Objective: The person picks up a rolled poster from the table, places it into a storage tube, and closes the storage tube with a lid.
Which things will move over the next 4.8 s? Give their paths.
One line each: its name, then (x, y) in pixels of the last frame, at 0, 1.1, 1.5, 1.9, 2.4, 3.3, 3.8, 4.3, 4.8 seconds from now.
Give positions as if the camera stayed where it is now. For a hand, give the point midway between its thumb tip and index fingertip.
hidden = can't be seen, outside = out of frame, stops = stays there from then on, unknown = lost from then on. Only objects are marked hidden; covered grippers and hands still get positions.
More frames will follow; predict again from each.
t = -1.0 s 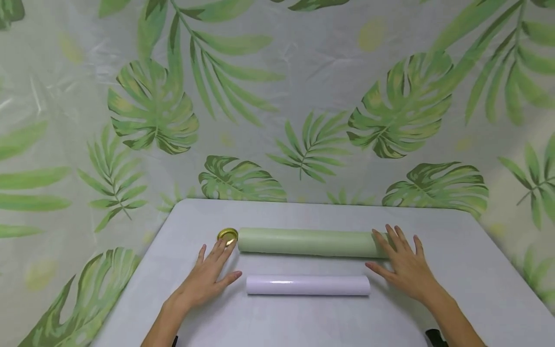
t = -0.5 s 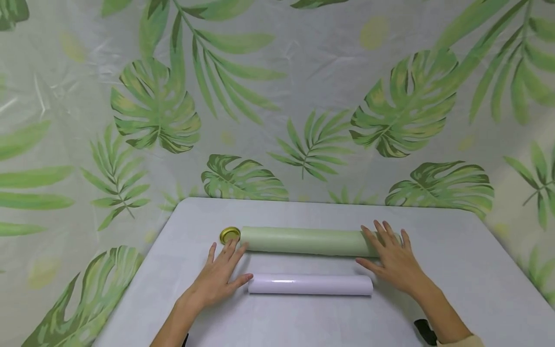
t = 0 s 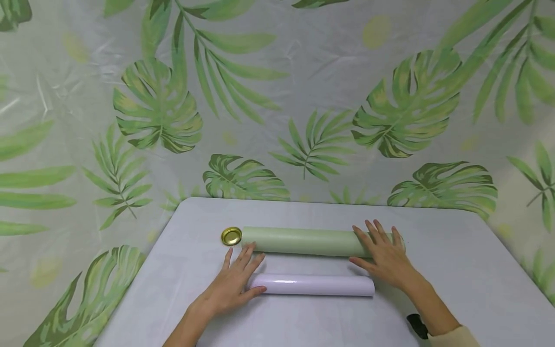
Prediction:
white rolled poster: (312, 284) (312, 284) (312, 284) (311, 285) (294, 278) (242, 249) (229, 236) (237, 238) (237, 236)
light green storage tube: (322, 242) (322, 242) (322, 242) (322, 239) (342, 232) (381, 240) (381, 243) (370, 242) (361, 239)
left hand: (268, 269) (274, 281) (274, 281) (273, 278) (260, 268) (210, 247) (197, 238) (203, 236) (203, 232)
right hand: (355, 242) (349, 238) (348, 237) (350, 237) (372, 234) (411, 244) (412, 247) (400, 246) (393, 241)

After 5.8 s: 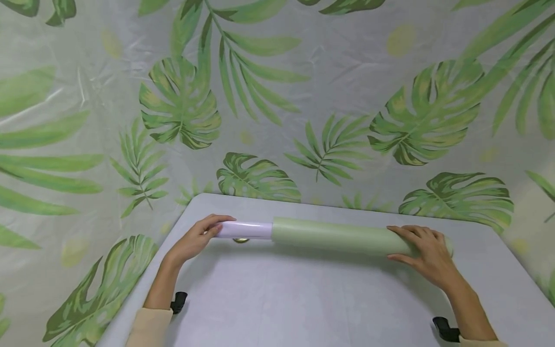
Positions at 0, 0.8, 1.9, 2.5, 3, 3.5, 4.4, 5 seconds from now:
light green storage tube: (361, 238) (346, 241) (345, 242) (345, 242) (345, 241) stops
left hand: (234, 223) (250, 227) (254, 231) (249, 229) (245, 231) (251, 230) (257, 231) (253, 230)
right hand: (391, 242) (378, 243) stops

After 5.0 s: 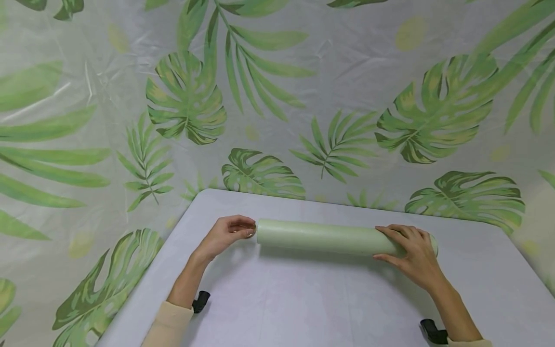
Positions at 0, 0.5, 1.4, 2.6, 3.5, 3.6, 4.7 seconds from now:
round gold lid: (246, 227) (246, 227) (246, 229) (254, 215) (258, 221) (258, 221) (257, 228)
left hand: (257, 227) (249, 225) (254, 229) (263, 214) (267, 222) stops

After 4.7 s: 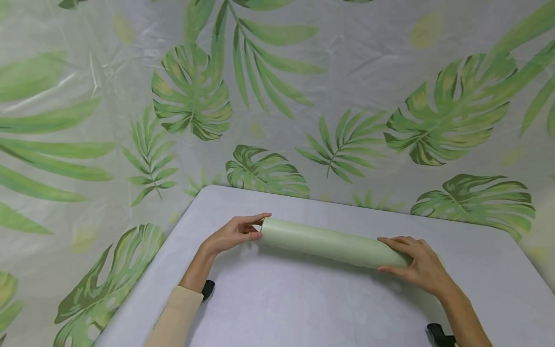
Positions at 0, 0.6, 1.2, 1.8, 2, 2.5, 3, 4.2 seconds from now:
round gold lid: (263, 227) (263, 227) (262, 220) (263, 226) (263, 226) (261, 228) (263, 229) (255, 237)
left hand: (270, 223) (272, 224) (268, 217) (270, 222) (270, 223) (268, 225) (271, 226) (264, 235)
right hand: (380, 253) (381, 253) (381, 253) (379, 255) (379, 254) (375, 257) (376, 258) (365, 255)

